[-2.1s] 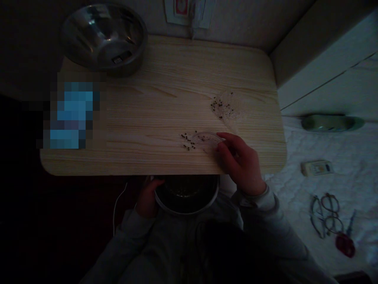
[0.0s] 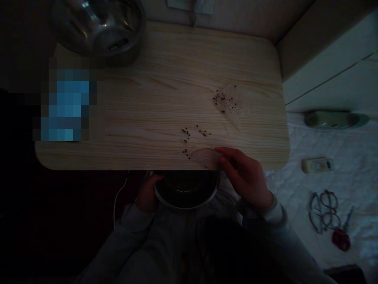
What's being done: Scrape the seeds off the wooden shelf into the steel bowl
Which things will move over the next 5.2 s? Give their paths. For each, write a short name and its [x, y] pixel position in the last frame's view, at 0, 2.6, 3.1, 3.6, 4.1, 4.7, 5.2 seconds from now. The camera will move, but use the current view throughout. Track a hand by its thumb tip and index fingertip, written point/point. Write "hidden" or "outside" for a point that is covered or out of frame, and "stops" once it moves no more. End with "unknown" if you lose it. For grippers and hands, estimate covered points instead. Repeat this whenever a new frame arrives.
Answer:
clear plastic protractor: [207, 159] [202, 157] [202, 158] [198, 156] stops
right hand: [222, 163]/[215, 151] [216, 163]/[209, 150] [216, 164]/[209, 152] [211, 162]/[205, 149] stops

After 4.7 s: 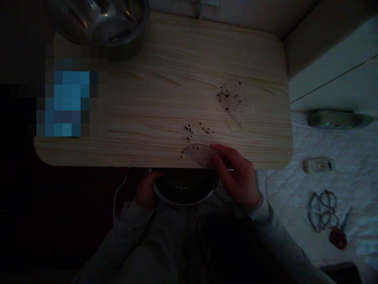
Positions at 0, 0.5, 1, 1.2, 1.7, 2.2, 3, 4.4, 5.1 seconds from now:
clear plastic protractor: [201, 155] [199, 156] [196, 156] [195, 158] [189, 164] [215, 150] [212, 154] [203, 162] [198, 153]
right hand: [215, 160]/[209, 147] [213, 161]/[206, 149] [211, 161]/[203, 149] [209, 161]/[199, 151] [206, 169]/[196, 160] [230, 152]/[224, 141] [226, 156]/[218, 145] [218, 161]/[208, 154] [210, 160]/[204, 156]

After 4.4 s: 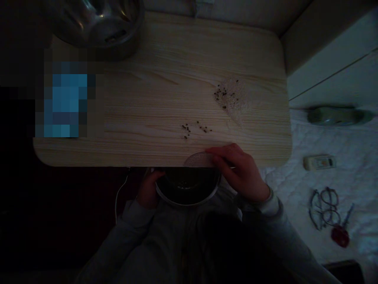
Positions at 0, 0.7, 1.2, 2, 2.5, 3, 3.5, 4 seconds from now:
clear plastic protractor: [201, 161] [195, 152] [216, 146] [233, 132] [242, 118] [238, 109] [239, 118] [234, 127]
steel bowl with dark contents: [188, 182] [184, 183] [186, 183] [187, 184] [187, 184] [186, 184] [187, 184] [199, 186]
left hand: [165, 170]/[166, 172] [165, 172]/[166, 171] [165, 168]/[165, 171] [166, 168]/[167, 166] [165, 170]/[164, 168] [165, 169]/[165, 171] [166, 169]/[165, 169] [179, 169]/[181, 168]
right hand: [216, 160]/[205, 152] [208, 159]/[202, 154] [226, 154]/[223, 149] [246, 135]/[242, 132] [255, 119]/[253, 109] [252, 112]/[247, 103] [252, 120]/[247, 111] [249, 129]/[244, 120]

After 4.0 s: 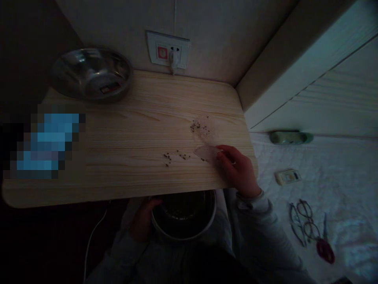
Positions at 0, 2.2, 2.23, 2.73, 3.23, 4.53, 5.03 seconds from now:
clear plastic protractor: [209, 155] [198, 163] [199, 159] [196, 161] [194, 167] [185, 167] [173, 155]
steel bowl with dark contents: [183, 213] [183, 212] [182, 212] [179, 211] [179, 211] [171, 209] [169, 210]
left hand: [163, 197]/[165, 195] [161, 197]/[163, 193] [161, 197]/[163, 193] [158, 197]/[160, 193] [156, 196]/[158, 196] [149, 195]/[149, 191] [147, 195]/[148, 190]
right hand: [220, 156]/[216, 148] [208, 164]/[203, 157] [210, 160]/[205, 153] [207, 161]/[202, 155] [206, 169]/[201, 160] [198, 169]/[192, 161] [185, 153]/[179, 146]

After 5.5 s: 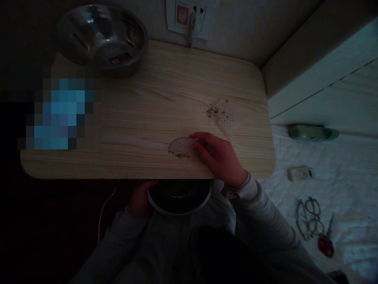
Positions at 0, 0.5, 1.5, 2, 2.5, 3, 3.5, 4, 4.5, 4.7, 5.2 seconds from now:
clear plastic protractor: [184, 147] [180, 154] [179, 158] [186, 162] [184, 160] [174, 172] [180, 162] [195, 147] [196, 152] [193, 158] [195, 163]
small cluster of dark seeds: [180, 153] [178, 157] [178, 160] [179, 159] [178, 157] [180, 150] [180, 150] [184, 147] stops
left hand: [159, 177]/[159, 172] [159, 178]/[159, 175] [159, 179]/[159, 174] [159, 178]/[160, 176] [159, 179]/[160, 177] [153, 179]/[153, 179] [157, 179]/[159, 177] [159, 179]/[161, 175] [160, 180]/[161, 177] [161, 178]/[162, 176] [161, 179]/[161, 179]
right hand: [198, 145]/[190, 138] [194, 155]/[187, 146] [192, 160]/[184, 151] [200, 162]/[192, 155] [197, 161]/[191, 152] [186, 170]/[178, 164] [193, 162]/[188, 153] [209, 150]/[206, 140] [209, 155]/[204, 146] [206, 159]/[200, 150] [209, 163]/[203, 154]

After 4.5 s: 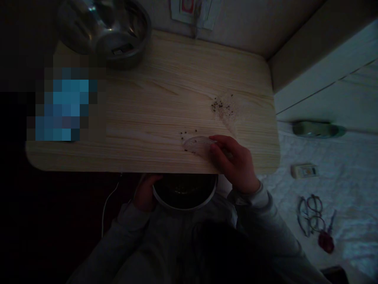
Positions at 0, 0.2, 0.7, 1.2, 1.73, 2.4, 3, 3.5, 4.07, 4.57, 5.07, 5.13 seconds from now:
clear plastic protractor: [200, 147] [197, 153] [198, 157] [186, 168] [210, 155] [207, 159] [206, 158] [200, 163] [182, 167] [194, 154] [212, 153] [215, 153]
right hand: [213, 149]/[208, 140] [210, 153]/[204, 144] [213, 158]/[206, 149] [201, 169]/[193, 162] [223, 157]/[219, 148] [220, 162]/[215, 152] [220, 161]/[215, 152] [214, 167]/[207, 158] [196, 171]/[191, 163] [206, 160]/[201, 154] [223, 158]/[220, 154] [225, 155]/[222, 151]

